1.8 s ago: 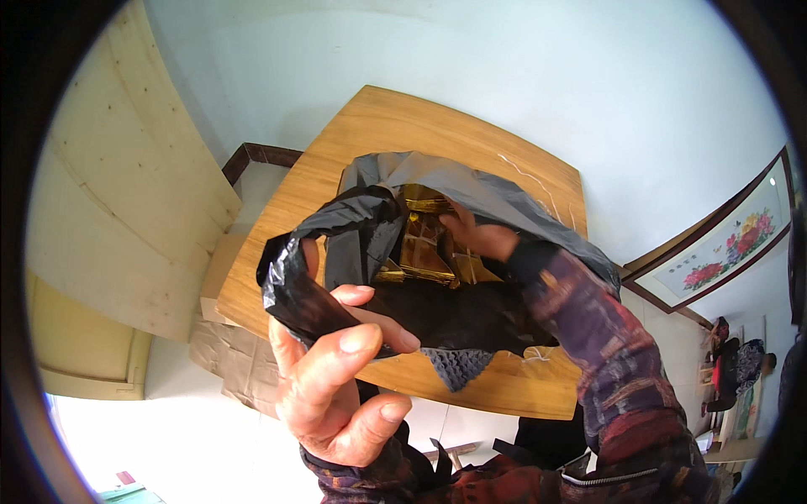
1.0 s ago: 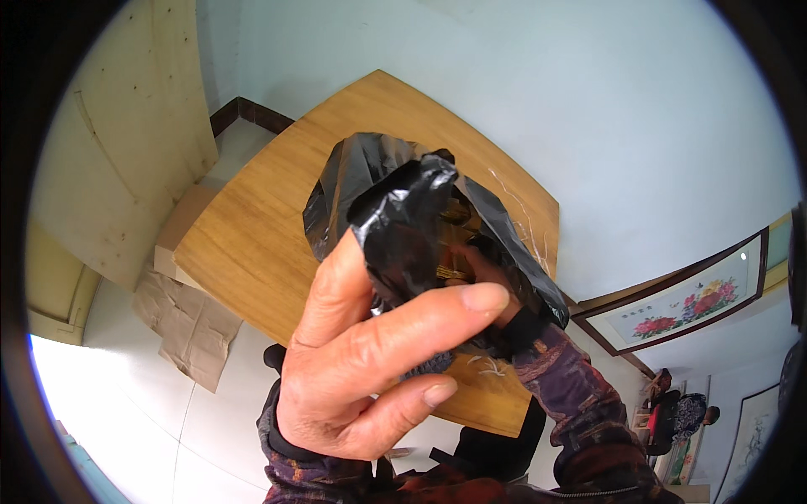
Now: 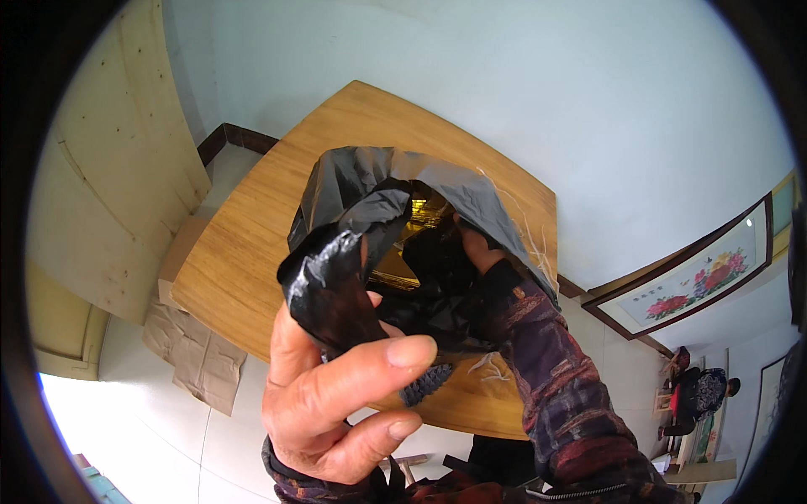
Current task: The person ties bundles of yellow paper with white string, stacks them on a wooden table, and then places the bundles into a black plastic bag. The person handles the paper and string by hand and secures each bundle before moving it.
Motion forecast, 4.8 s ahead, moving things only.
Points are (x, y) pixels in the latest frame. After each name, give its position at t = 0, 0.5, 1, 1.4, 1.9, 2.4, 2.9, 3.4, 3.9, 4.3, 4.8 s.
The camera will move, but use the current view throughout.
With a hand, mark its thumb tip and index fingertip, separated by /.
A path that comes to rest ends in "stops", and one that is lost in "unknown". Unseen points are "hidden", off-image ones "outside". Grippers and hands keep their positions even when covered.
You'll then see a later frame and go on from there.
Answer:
black plastic bag: (410, 252) (407, 262) (403, 258) (394, 258) (409, 260) (411, 284) (403, 253) (406, 258) (401, 253) (394, 249) (452, 247)
bundle of shiny gold paper: (393, 266) (393, 266) (379, 269) (387, 262) (389, 265) (496, 233) hidden hidden hidden hidden hidden
left hand: (431, 429)/(410, 351) (413, 445)/(366, 344) (416, 457)/(356, 330) (417, 449)/(357, 332) (421, 450)/(361, 328) (425, 440)/(384, 310) (437, 456)/(401, 326) (428, 444)/(390, 327) (432, 443)/(388, 327) (385, 447)/(297, 314) (393, 430)/(281, 317)
right hand: (463, 225)/(469, 213) (450, 246)/(450, 231) (385, 289)/(385, 238) (400, 275)/(407, 254) (401, 257)/(396, 253) (524, 214)/(518, 225) (490, 213)/(488, 199) (475, 243)/(488, 219) (472, 240)/(476, 216) (464, 230)/(472, 211) (458, 233)/(463, 215)

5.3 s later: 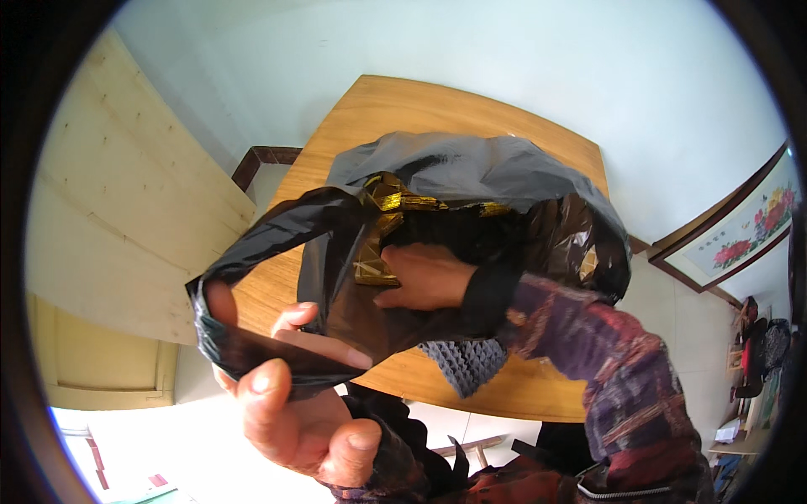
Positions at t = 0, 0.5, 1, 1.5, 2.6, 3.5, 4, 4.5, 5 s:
black plastic bag: (441, 233) (375, 232) (406, 224) (419, 229) (408, 218) (409, 208) (423, 198) (478, 215) (520, 213)
bundle of shiny gold paper: (372, 267) (358, 274) (342, 282) (336, 276) (376, 263) (440, 183) (433, 178) (451, 181) (451, 181)
left hand: (382, 441)/(238, 353) (401, 429)/(294, 350) (380, 432)/(249, 341) (354, 448)/(199, 339) (386, 427)/(248, 325) (441, 422)/(292, 312) (447, 415)/(333, 300) (427, 396)/(298, 269) (315, 280)/(357, 195)
right hand: (386, 297)/(394, 268) (384, 276)/(398, 272) (349, 260)/(361, 277) (378, 251)/(381, 241) (374, 254)/(385, 266) (485, 143)/(472, 145) (465, 186)/(457, 156) (605, 215)/(606, 166) (661, 202)/(647, 184)

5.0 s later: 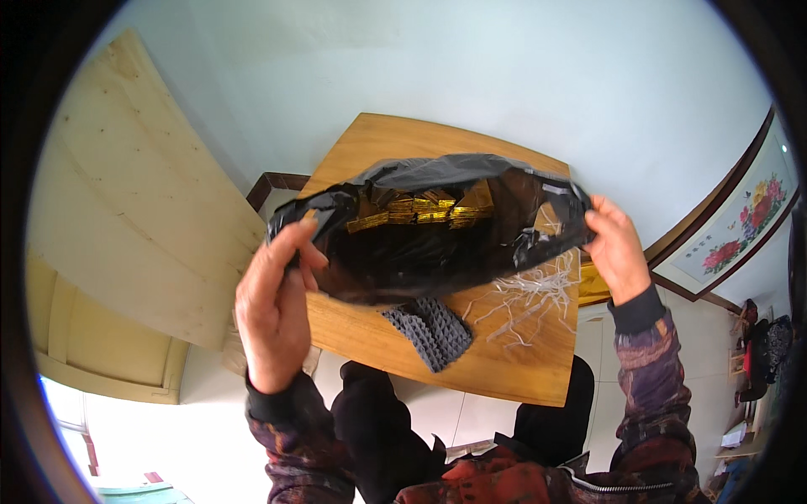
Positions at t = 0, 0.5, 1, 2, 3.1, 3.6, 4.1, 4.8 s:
black plastic bag: (429, 233) (440, 200) (443, 164) outside hidden hidden hidden outside
left hand: (291, 273)/(310, 225) (243, 172)/(272, 146) (243, 41)/(265, 28) unknown
right hand: (589, 214)/(576, 201) (611, 108)/(592, 94) (593, 88)/(583, 81) unknown

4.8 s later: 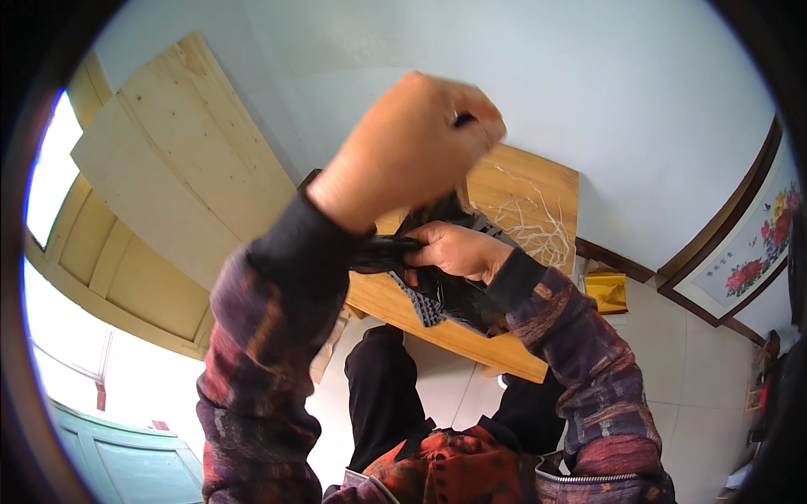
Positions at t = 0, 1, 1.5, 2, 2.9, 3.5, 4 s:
black plastic bag: (454, 277) (483, 280) (475, 258) (497, 247) (492, 264) (436, 291) (295, 357)
left hand: (487, 128)/(480, 128) (487, 161)/(495, 137) (436, 217)/(446, 199) (441, 172)/(457, 184) (514, 226)/(511, 175) (442, 193)/(440, 191) (269, 323)/(280, 331)
right hand: (403, 259)/(395, 265) (421, 217)/(415, 228) (463, 206)/(449, 213) (529, 203)/(537, 202) (520, 191)/(523, 192) (403, 147)/(405, 150) (344, 265)/(338, 255)

